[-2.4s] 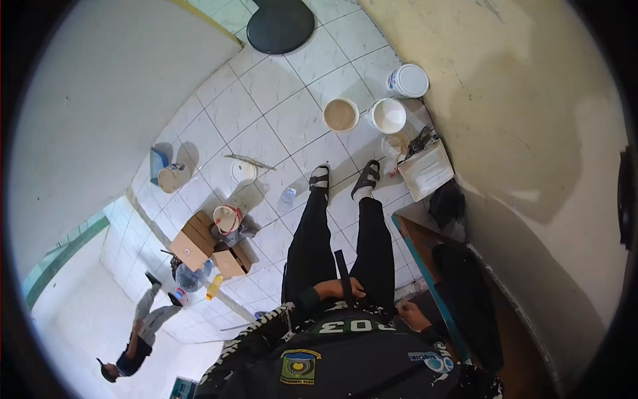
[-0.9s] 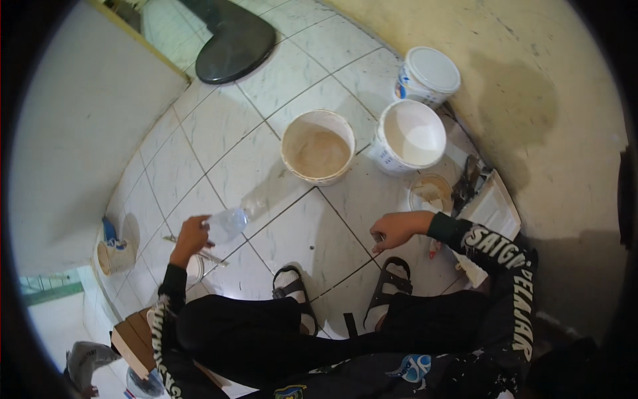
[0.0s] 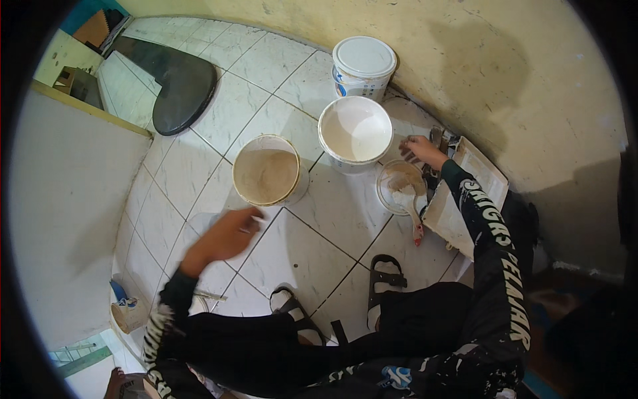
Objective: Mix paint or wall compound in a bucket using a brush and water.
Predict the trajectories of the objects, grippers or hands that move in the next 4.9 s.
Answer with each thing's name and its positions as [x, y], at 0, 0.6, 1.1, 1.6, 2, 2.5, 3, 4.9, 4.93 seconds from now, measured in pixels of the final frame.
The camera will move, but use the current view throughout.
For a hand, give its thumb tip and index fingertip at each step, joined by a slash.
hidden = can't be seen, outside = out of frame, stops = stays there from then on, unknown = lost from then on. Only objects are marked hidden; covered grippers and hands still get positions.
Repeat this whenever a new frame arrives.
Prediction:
open white paint bucket: [356, 133] [361, 142] [353, 153] [358, 173] [366, 172] [378, 154] [353, 147] [328, 140] [329, 141]
left hand: [258, 226]/[262, 218] [365, 169]/[326, 133] [363, 177]/[321, 149] [361, 204]/[345, 177] [373, 206]/[352, 179] [400, 204]/[356, 170] [385, 190]/[314, 180] [368, 174]/[312, 177] [368, 175]/[311, 177]
right hand: [401, 145]/[400, 150] [387, 108]/[373, 107] [370, 106]/[353, 111] [371, 128]/[355, 132] [372, 126]/[358, 141] [379, 109]/[365, 118] [340, 95]/[333, 100] [309, 81]/[307, 94] [315, 81]/[312, 93]

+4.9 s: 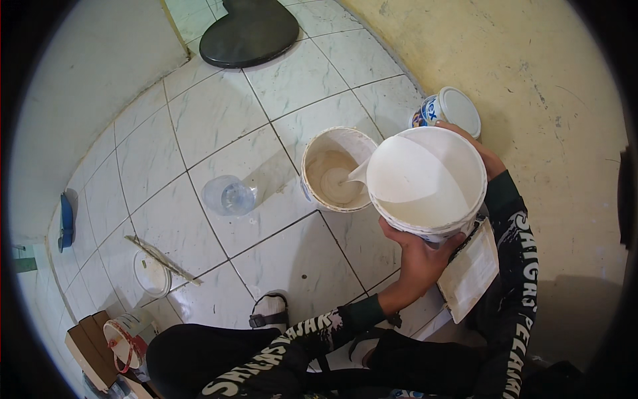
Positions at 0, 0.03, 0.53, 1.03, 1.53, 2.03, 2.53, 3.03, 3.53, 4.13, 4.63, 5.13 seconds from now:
open white paint bucket: [427, 183] [424, 183] [430, 184] [445, 187] [444, 190] [445, 204] [422, 206] [426, 202] [432, 198] [423, 197] [425, 197] [429, 199]
left hand: [459, 234]/[397, 209] [458, 234]/[396, 209] [458, 240]/[398, 212] [465, 244]/[408, 206] [463, 241]/[406, 211] [450, 242]/[430, 222] [420, 251]/[412, 229] [399, 205]/[376, 182] [397, 189]/[381, 169] [380, 184]/[382, 173] [380, 179]/[391, 171] [384, 180]/[401, 169]
right hand: [449, 123]/[436, 132] [448, 125]/[435, 132] [437, 137]/[423, 130] [455, 142]/[442, 130] [467, 154]/[457, 136] [473, 167]/[461, 152] [446, 161]/[433, 155] [447, 169]/[433, 168] [472, 199]/[459, 203] [458, 224]/[445, 231] [455, 227]/[442, 235] [453, 235]/[441, 242]

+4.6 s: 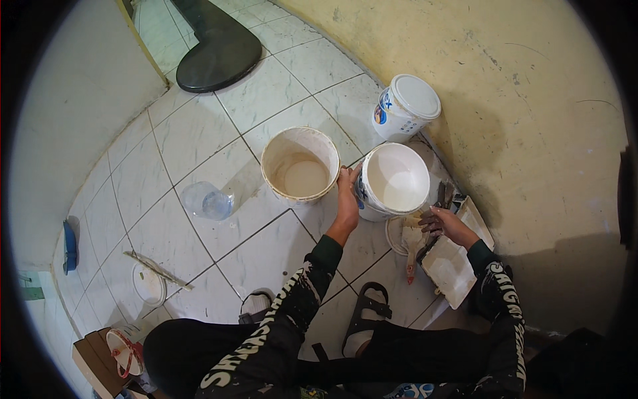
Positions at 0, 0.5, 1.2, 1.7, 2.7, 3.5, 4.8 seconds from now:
wide paint-covered brush: hidden hidden hidden hidden [415, 224] [416, 239] [437, 213]
left hand: [344, 170]/[357, 162] [346, 169]/[364, 157] [359, 186]/[365, 171] [321, 110]/[339, 115] [296, 156]/[295, 168] [320, 205]/[325, 217] [311, 199]/[318, 222]
right hand: [432, 207]/[422, 218] [432, 215]/[422, 225] [421, 220]/[414, 229] [409, 225]/[402, 232] [321, 205]/[325, 222] [394, 260]/[403, 255] [461, 217]/[458, 212]

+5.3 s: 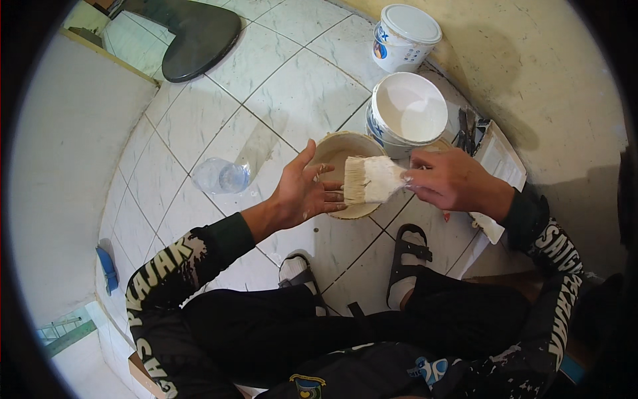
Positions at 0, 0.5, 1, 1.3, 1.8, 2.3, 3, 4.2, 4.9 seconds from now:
wide paint-covered brush: [381, 180] [373, 180] [382, 179] [419, 160] [464, 180] [486, 160] [374, 154] [379, 163] [371, 175]
left hand: [312, 139]/[338, 170] [311, 137]/[336, 168] [309, 137]/[328, 167] [311, 136]/[331, 165] [314, 141]/[335, 162] [315, 142]/[338, 160] [314, 138]/[339, 153] [332, 147]/[324, 129] [368, 194]/[349, 119]
right hand: [416, 187]/[414, 178] [406, 193]/[396, 183] [410, 193]/[402, 184] [445, 169]/[444, 164] [463, 196]/[462, 197] [482, 186]/[482, 185] [383, 183]/[389, 173] [387, 185]/[393, 183] [383, 200]/[386, 179]

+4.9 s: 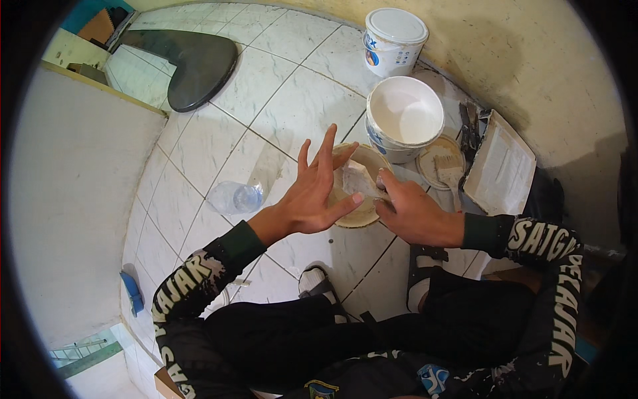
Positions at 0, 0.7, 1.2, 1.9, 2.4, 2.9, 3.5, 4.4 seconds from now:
wide paint-covered brush: [360, 182] [369, 178] [363, 191] [372, 186] [371, 190] [360, 189] [352, 189] [338, 190]
left hand: [360, 199]/[335, 130] [354, 202]/[331, 132] [362, 219]/[357, 152] [332, 167]/[318, 142] [324, 158]/[321, 145] [323, 163]/[322, 142] unknown
right hand: [379, 204]/[381, 183] [388, 197]/[394, 186] [385, 203]/[390, 192] [393, 196]/[399, 187] [392, 199]/[391, 185] [383, 201]/[386, 189] [354, 215]/[348, 201] [349, 201]/[349, 187]

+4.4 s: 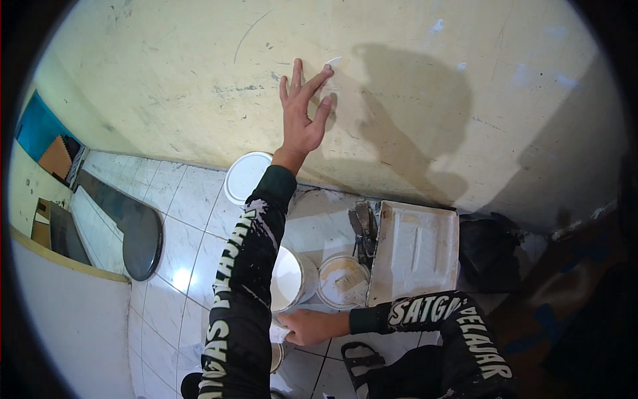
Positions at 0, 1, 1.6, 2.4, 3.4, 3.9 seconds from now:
clear plastic water bottle: [214, 350] [214, 350] [214, 350] [219, 346] [230, 348] [300, 319]
wide paint-covered brush: [279, 331] [263, 332] [277, 331] [285, 332] [280, 334] [280, 334]
left hand: [332, 101]/[326, 69] outside/[253, 390] outside [210, 366]/[202, 360] [195, 390]/[194, 393] [226, 369]/[210, 350]
right hand: [290, 338]/[288, 326] [275, 331]/[280, 321] [287, 329]/[278, 327] [290, 327]/[294, 323] [270, 362]/[234, 326] [298, 358]/[266, 320]

